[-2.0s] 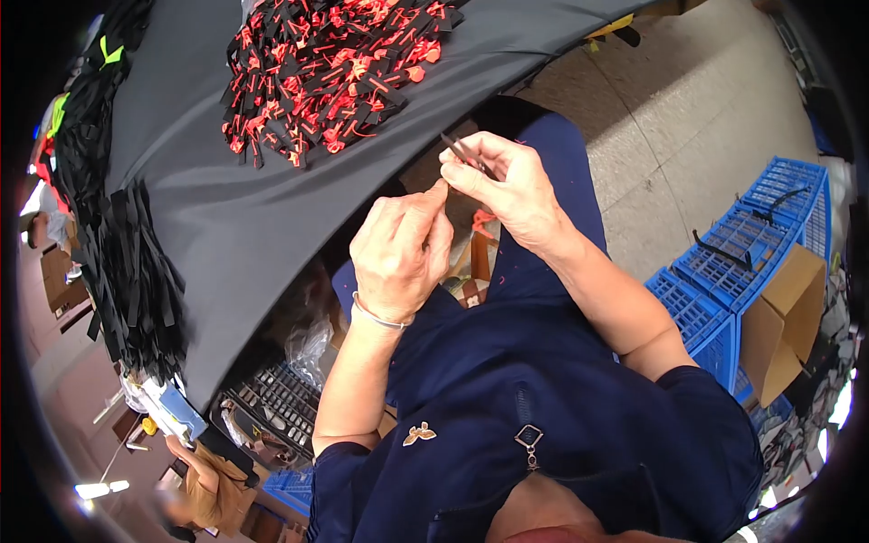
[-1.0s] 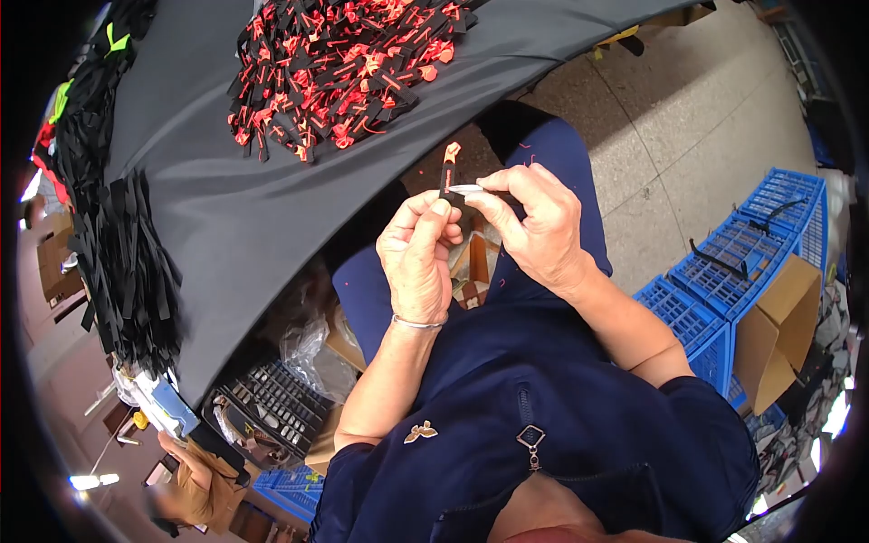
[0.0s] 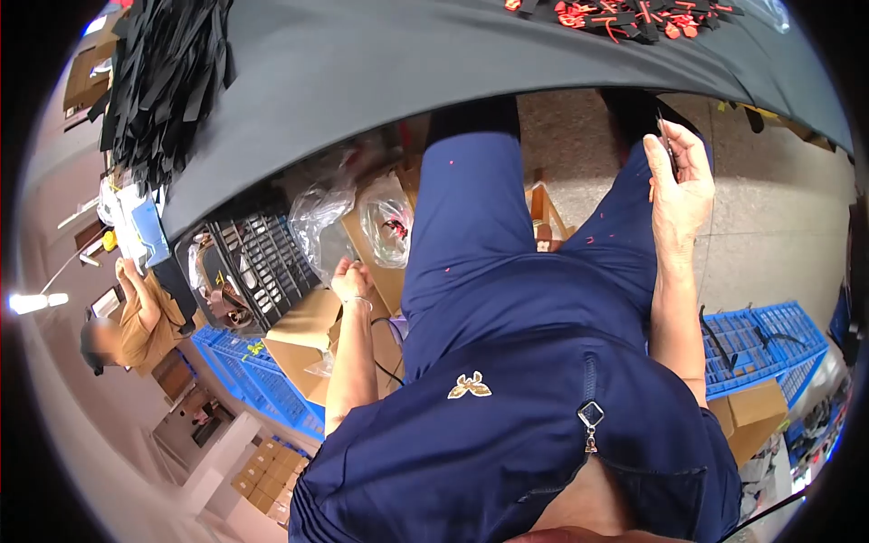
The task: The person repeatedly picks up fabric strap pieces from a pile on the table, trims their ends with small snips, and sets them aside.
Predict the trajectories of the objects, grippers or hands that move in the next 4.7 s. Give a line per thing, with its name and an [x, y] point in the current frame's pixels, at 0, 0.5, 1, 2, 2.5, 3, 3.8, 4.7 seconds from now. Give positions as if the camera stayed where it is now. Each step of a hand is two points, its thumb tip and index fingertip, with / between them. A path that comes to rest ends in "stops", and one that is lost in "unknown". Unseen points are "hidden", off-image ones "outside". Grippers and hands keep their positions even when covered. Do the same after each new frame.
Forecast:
small metal thread snips: [667, 143] [646, 143] [733, 143] [700, 119] [680, 142] [665, 185] [678, 177] [669, 180]
black strap with orange zipper slider: hidden hidden hidden [570, 25] [620, 156] [629, 166] [642, 167] [635, 163]
left hand: [354, 260]/[350, 253] [673, 227]/[693, 208] [557, 2]/outside [550, 26]/[556, 39] [617, 169]/[618, 158] [626, 174]/[629, 163] [628, 168]/[629, 163] [633, 164]/[634, 159]
right hand: [644, 139]/[658, 123] [626, 152]/[662, 115] [720, 138]/[748, 122] [679, 108]/[682, 90] [665, 148]/[663, 130] [660, 198]/[686, 191] [670, 180]/[684, 178] [669, 186]/[681, 185]

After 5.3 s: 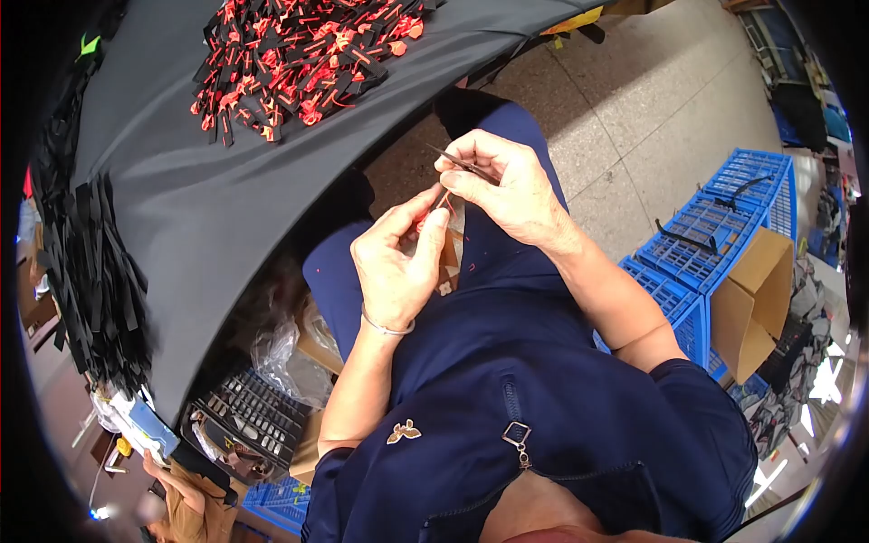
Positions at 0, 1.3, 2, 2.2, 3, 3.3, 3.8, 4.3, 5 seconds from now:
small metal thread snips: [466, 166] [465, 179] [470, 164] [465, 166] [437, 171] [458, 164] [414, 160] [391, 169] [428, 144]
black strap with orange zipper slider: [437, 205] [437, 179] [403, 198] [280, 283] hidden hidden hidden hidden hidden
black strap with orange zipper slider: hidden hidden hidden hidden [255, 123] [266, 107] [248, 160] [362, 169] [389, 158]
left hand: [443, 216]/[437, 194] [432, 195]/[439, 186] [399, 219]/[404, 208] [285, 296]/[285, 288] [246, 216]/[232, 194] [271, 128]/[258, 120] [240, 187]/[259, 173] [346, 196]/[365, 182] [372, 178]/[390, 175]
right hand: [445, 176]/[443, 169] [466, 187]/[479, 170] [465, 173]/[469, 163] [462, 179]/[463, 166] [427, 180]/[429, 170] [446, 171]/[447, 161] [395, 175]/[404, 152] [397, 178]/[402, 143] [423, 156]/[423, 143]

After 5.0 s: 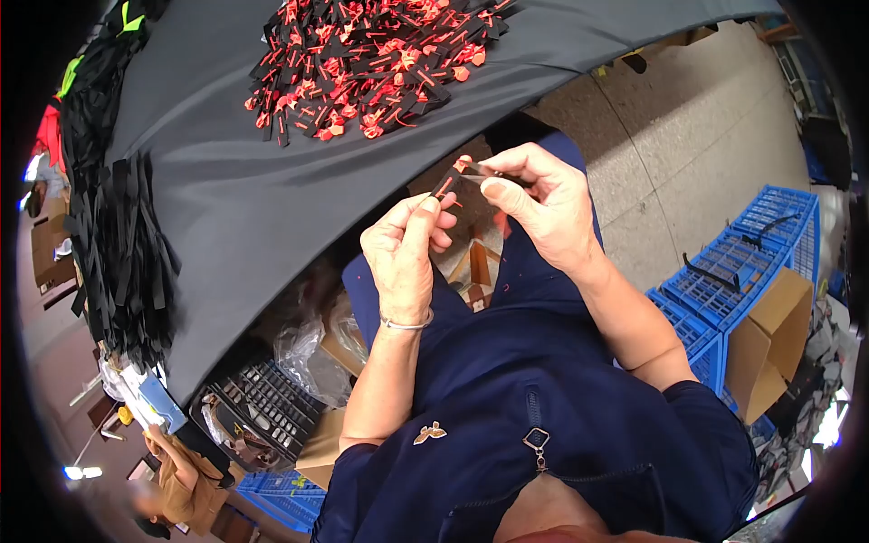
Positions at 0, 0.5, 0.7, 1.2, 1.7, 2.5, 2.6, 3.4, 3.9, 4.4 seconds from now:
small metal thread snips: [489, 174] [476, 186] [478, 183] [492, 178] [509, 175] [501, 214] [499, 214] [507, 193] [493, 191] [506, 183]
black strap with orange zipper slider: [449, 182] [452, 178] [460, 174] [476, 164] [500, 205] [482, 191] [481, 196] [305, 330] hidden hidden
left hand: [431, 199]/[446, 196] [439, 193]/[451, 186] [444, 191]/[456, 184] [461, 184]/[465, 176] [479, 225]/[489, 207] [462, 223]/[471, 212] [465, 223]/[473, 213] [307, 347]/[307, 342] [301, 364]/[286, 354] [281, 139]/[270, 126]
right hand: [485, 185]/[484, 172] [478, 197]/[491, 177] [481, 195]/[493, 176] [493, 184]/[502, 175] [493, 189]/[490, 184] [503, 224]/[514, 202] [501, 223]/[512, 202] [501, 204]/[504, 191] [492, 200]/[492, 189] [494, 189]/[498, 177]

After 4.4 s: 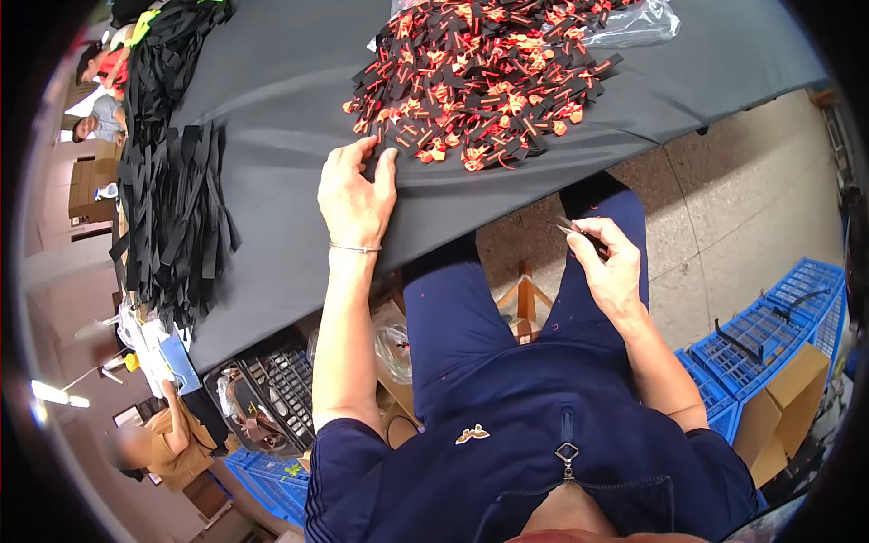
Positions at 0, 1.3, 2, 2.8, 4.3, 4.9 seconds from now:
small metal thread snips: [581, 235] [559, 248] [573, 246] [591, 248] [564, 254] [579, 248]
black strap with orange zipper slider: [380, 137] [532, 235] [553, 237] [568, 260] [367, 368] hidden
left hand: [382, 151]/[373, 135] [517, 252]/[518, 242] [532, 246]/[538, 243] [549, 271]/[551, 267] [368, 383]/[361, 378] [371, 198]/[377, 173]
right hand: [570, 239]/[575, 229] [552, 257]/[569, 246] [572, 250]/[582, 240] [574, 253]/[575, 226] [558, 261]/[559, 250] [568, 251]/[571, 240]

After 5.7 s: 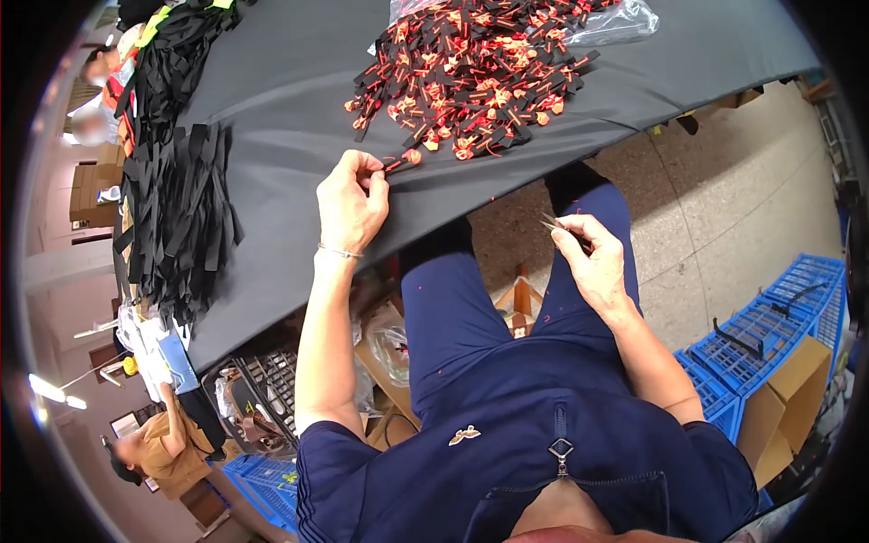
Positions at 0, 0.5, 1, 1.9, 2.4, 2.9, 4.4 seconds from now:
small metal thread snips: [565, 231] [547, 225] [527, 229] [540, 227] [548, 228] [577, 232] [568, 233]
black strap with orange zipper slider: [399, 163] [454, 198] [515, 214] [528, 216] [537, 221] [552, 244] [552, 225]
left hand: [378, 172]/[376, 166] [436, 215]/[439, 209] [489, 235]/[497, 227] [503, 233]/[512, 226] [514, 233]/[521, 230] [539, 260]/[537, 245] [539, 239]/[540, 234]
right hand: [555, 234]/[557, 226] [535, 231]/[543, 215] [529, 239]/[541, 224] [543, 236]/[554, 224] [553, 233]/[563, 221] [558, 234]/[556, 231] [565, 243]/[578, 234]

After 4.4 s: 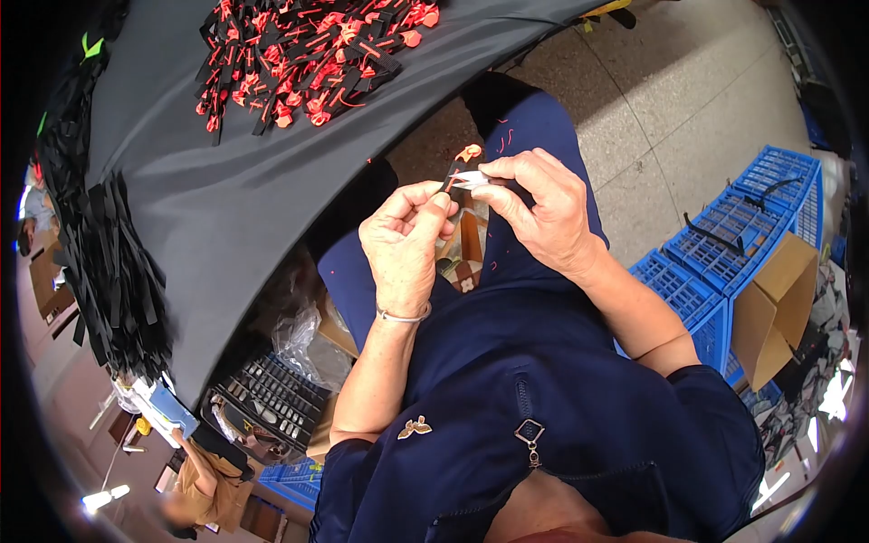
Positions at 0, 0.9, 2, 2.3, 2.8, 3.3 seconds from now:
small metal thread snips: [478, 179] [492, 176] [436, 183] [428, 184] stops
black strap with orange zipper slider: [456, 171] [353, 232] hidden hidden hidden hidden
left hand: [442, 195]/[443, 186] [347, 258]/[349, 248] [709, 524]/[724, 501] [716, 516]/[747, 481] [723, 506]/[766, 470] [721, 510]/[765, 468]
right hand: [477, 192]/[492, 176] [491, 188]/[496, 170] [431, 192]/[442, 174] [422, 195]/[433, 176] stops

